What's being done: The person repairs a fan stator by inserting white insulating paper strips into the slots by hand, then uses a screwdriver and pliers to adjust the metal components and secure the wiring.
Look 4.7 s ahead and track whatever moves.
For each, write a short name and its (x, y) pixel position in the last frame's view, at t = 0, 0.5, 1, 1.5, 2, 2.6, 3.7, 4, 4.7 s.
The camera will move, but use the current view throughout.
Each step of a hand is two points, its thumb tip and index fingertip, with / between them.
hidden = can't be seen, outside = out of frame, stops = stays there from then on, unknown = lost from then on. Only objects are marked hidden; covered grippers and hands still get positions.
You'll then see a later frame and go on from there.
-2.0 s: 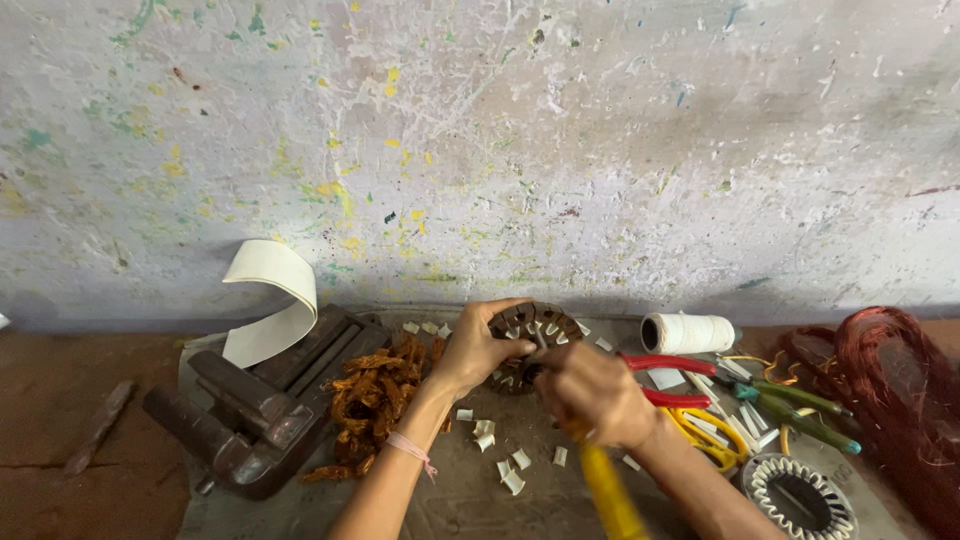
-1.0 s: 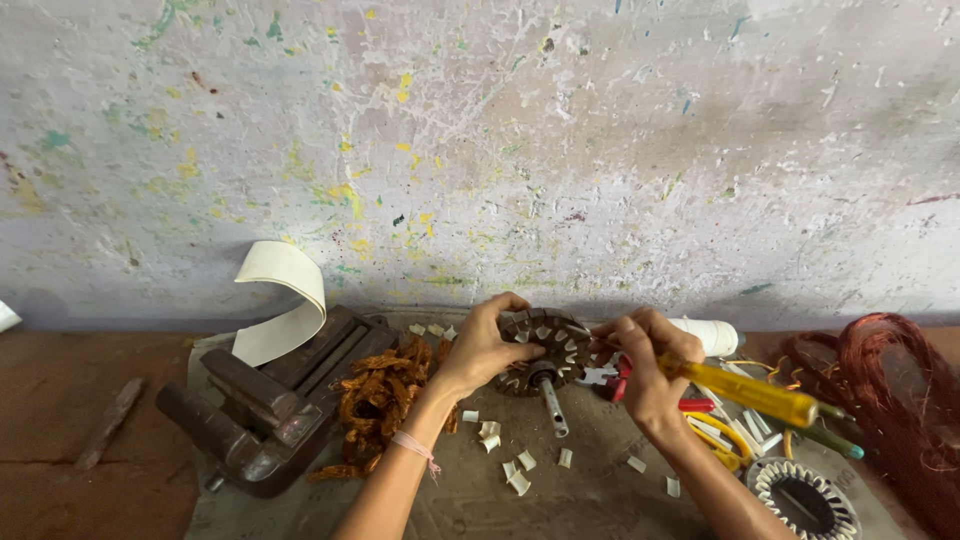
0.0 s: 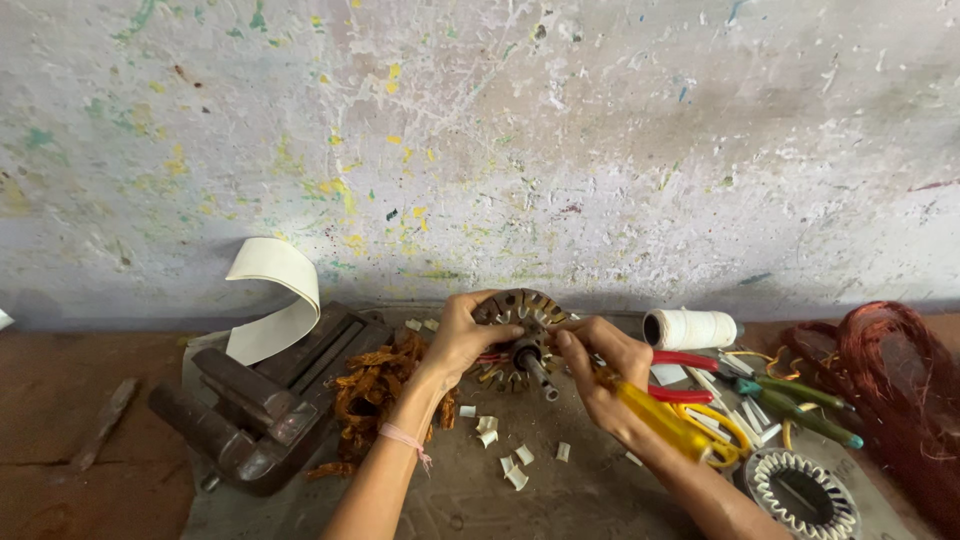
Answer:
round metal fan stator with shaft: (522, 339) (525, 346) (517, 346) (507, 343) (506, 344) (510, 343) (510, 371) (506, 368) (516, 355)
yellow-handled screwdriver: (618, 387) (667, 302) (602, 372) (584, 435) stops
red-handled pliers: (663, 374) (663, 374) (663, 374) (620, 392) (615, 393) (595, 333) (614, 396) stops
short red lead wire: (489, 357) (487, 363) (481, 358) (475, 360) (471, 362) (477, 358) (477, 379) hidden hidden
left hand: (523, 330)/(525, 305) (522, 344)/(527, 313) (507, 308)/(510, 313) (500, 336)/(500, 306) (506, 334)/(495, 299) (496, 299)/(501, 300) (488, 322)/(488, 311) (485, 378)/(482, 361) (504, 365)/(487, 351)
right hand: (562, 329)/(557, 333) (621, 293)/(617, 328) (608, 342)/(640, 359) (652, 424)/(621, 345) (655, 388)/(644, 369) (607, 320)/(610, 304) (595, 358)/(615, 334) (518, 358)/(519, 332) (522, 310)/(520, 308)

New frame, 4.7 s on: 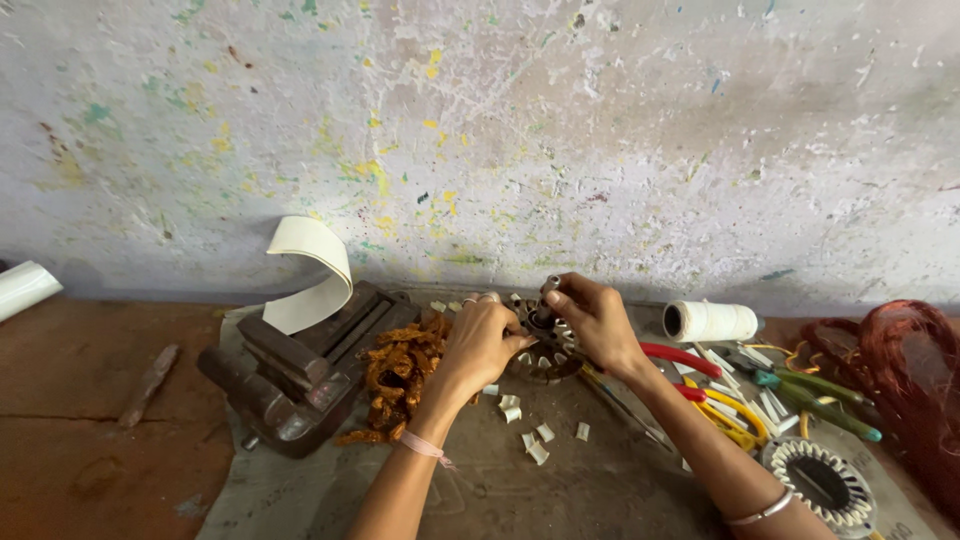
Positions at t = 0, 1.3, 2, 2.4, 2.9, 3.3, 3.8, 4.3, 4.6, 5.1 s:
yellow-handled screwdriver: (618, 405) (618, 405) (618, 405) (619, 400) (620, 396) (662, 372) (691, 334) (693, 247) (660, 301) (645, 362)
short red lead wire: hidden hidden (539, 350) (534, 354) (529, 357) (539, 369) (542, 365) (548, 358) (552, 360) (560, 364)
left hand: (531, 347)/(514, 334) (521, 335)/(514, 343) (556, 304)/(545, 281) (543, 300)/(546, 279) (535, 312)/(539, 294) (548, 326)/(552, 305) (541, 330)/(548, 305) (546, 317)/(543, 287) (547, 312)/(537, 281) (557, 310)/(559, 295)
right hand: (550, 295)/(548, 294) (554, 295)/(551, 288) (564, 306)/(564, 294) (527, 388)/(533, 339) (596, 376)/(593, 367) (653, 382)/(651, 375) (724, 345)/(724, 335) (632, 266)/(630, 262) (598, 307)/(601, 303) (587, 325)/(601, 330)

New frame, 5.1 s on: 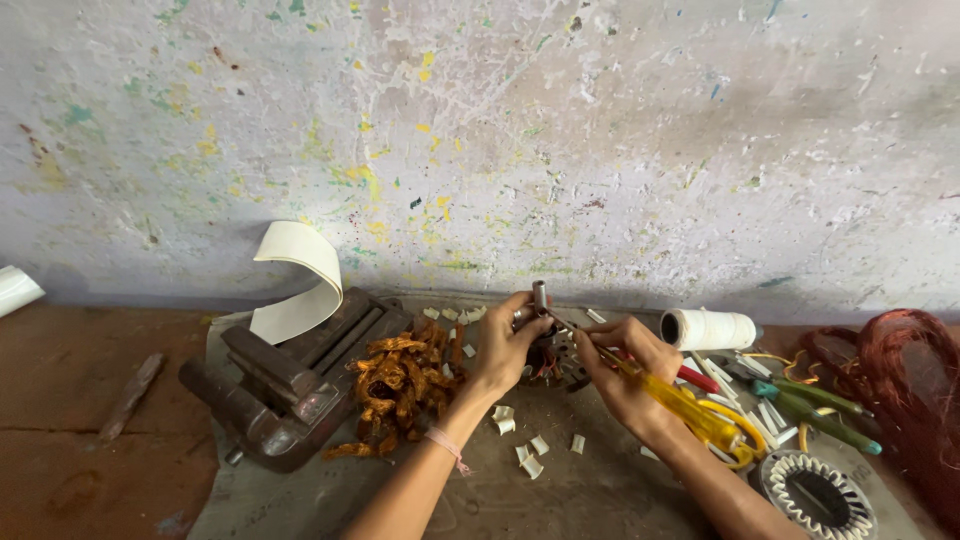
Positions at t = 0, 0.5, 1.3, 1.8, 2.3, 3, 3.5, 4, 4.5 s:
round metal fan stator with shaft: (555, 353) (567, 373) (557, 361) (540, 361) (538, 363) (537, 364) (530, 352) stops
yellow-handled screwdriver: (642, 380) (666, 347) (642, 362) (629, 314) (632, 308) (632, 323) (613, 298) (611, 310) (609, 297)
left hand: (551, 320)/(553, 303) (561, 331)/(559, 315) (553, 323)/(554, 312) (527, 321)/(522, 300) (534, 322)/(531, 301) (515, 289)/(524, 294) (497, 275)/(511, 287) stops
right hand: (581, 337)/(596, 342) (603, 319)/(608, 322) (585, 330)/(593, 332) (563, 303)/(576, 312) (583, 304)/(589, 310) (571, 314)/(578, 314) (557, 307)/(560, 300) (556, 313)/(558, 304) (563, 302)/(567, 296)

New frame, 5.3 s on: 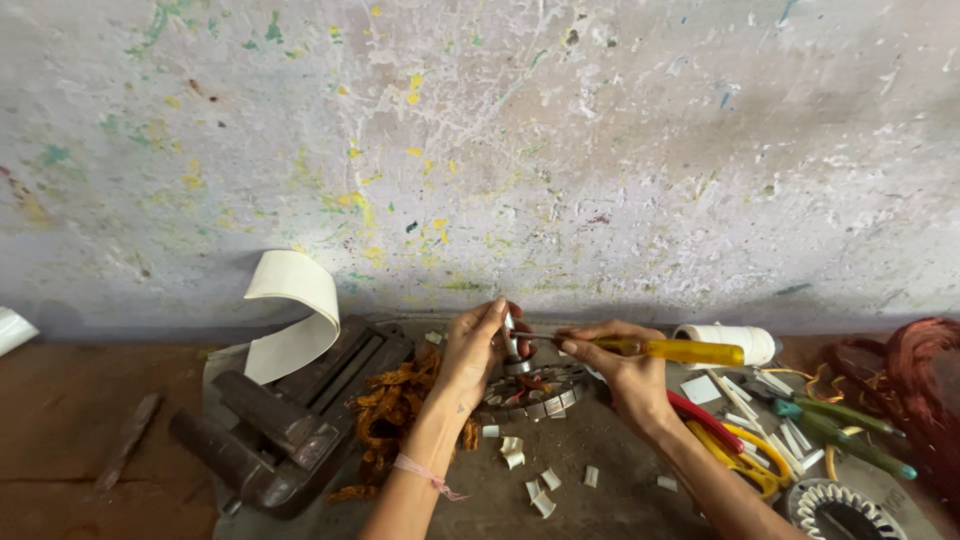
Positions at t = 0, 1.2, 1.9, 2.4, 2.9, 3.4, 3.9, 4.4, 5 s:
round metal fan stator with shaft: (530, 390) (522, 409) (524, 393) (526, 394) (522, 400) (522, 402) (521, 399) stops
yellow-handled screwdriver: (630, 347) (622, 303) (639, 344) (599, 334) (579, 336) (645, 320) (627, 332) (598, 332) (597, 336)
short red lead wire: (526, 386) (507, 410) (513, 397) (514, 395) (510, 401) (510, 404) (509, 400) (504, 394) (503, 392)
left hand: (501, 300)/(518, 319) (519, 320)/(534, 329) (508, 306)/(520, 317) (505, 302)/(522, 316) (514, 311)/(528, 323) (512, 311)/(528, 324) (508, 310)/(524, 323) (498, 303)/(514, 316) (495, 303)/(511, 315)
right hand: (571, 351)/(576, 340) (602, 307)/(607, 304) (575, 332)/(598, 340) (579, 327)/(576, 331) (567, 329)/(556, 330) (597, 320)/(607, 317) (581, 338)/(584, 333) (666, 294)/(607, 291) (620, 336)/(633, 332)

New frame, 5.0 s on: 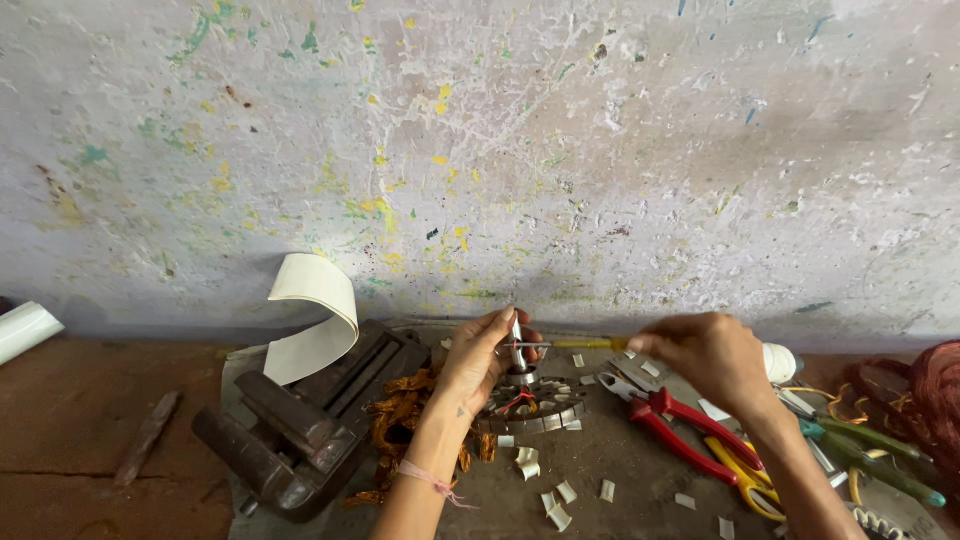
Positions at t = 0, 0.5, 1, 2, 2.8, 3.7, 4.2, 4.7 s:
round metal fan stator with shaft: (531, 402) (534, 406) (537, 414) (538, 424) stops
yellow-handled screwdriver: (612, 343) (603, 362) (594, 358) (590, 375) (601, 368) (625, 367) (608, 374) (596, 376)
short red lead wire: (518, 399) (521, 406) (524, 413) (529, 427) stops
left hand: (511, 310)/(526, 321) (519, 314)/(535, 327) (531, 325)/(545, 338) (541, 339)/(552, 344) (540, 341)/(550, 343) (547, 349)/(555, 351) stops
right hand: (636, 344)/(649, 341) (571, 362)/(577, 364) (574, 361)/(583, 363) (554, 372)/(569, 386) (555, 392)/(574, 379) (558, 387)/(592, 382) (563, 377)/(588, 387) (541, 381)/(559, 389)

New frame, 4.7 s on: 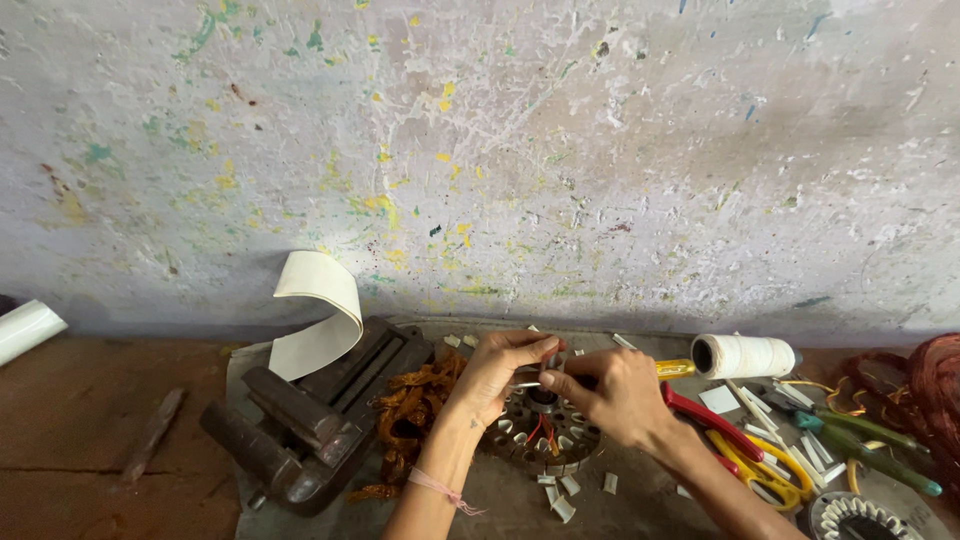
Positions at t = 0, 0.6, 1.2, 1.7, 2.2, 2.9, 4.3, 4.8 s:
yellow-handled screwdriver: (603, 375) (617, 374) (725, 430) stops
short red lead wire: (535, 429) (530, 421) (553, 372) (571, 358) (589, 348) (598, 335) hidden hidden
left hand: (552, 342)/(560, 347) (547, 338)/(554, 338) (549, 348)/(553, 352) (547, 344)/(552, 352) (553, 344)/(560, 354) (578, 356)/(582, 360) (554, 352)/(555, 339) (545, 342)/(552, 347)
right hand: (544, 380)/(562, 387) (557, 368)/(594, 386) (579, 361)/(581, 356) (601, 350)/(607, 348) (639, 320)/(633, 323) (643, 296)/(621, 320) (579, 387)/(573, 380) (633, 425)/(648, 378)

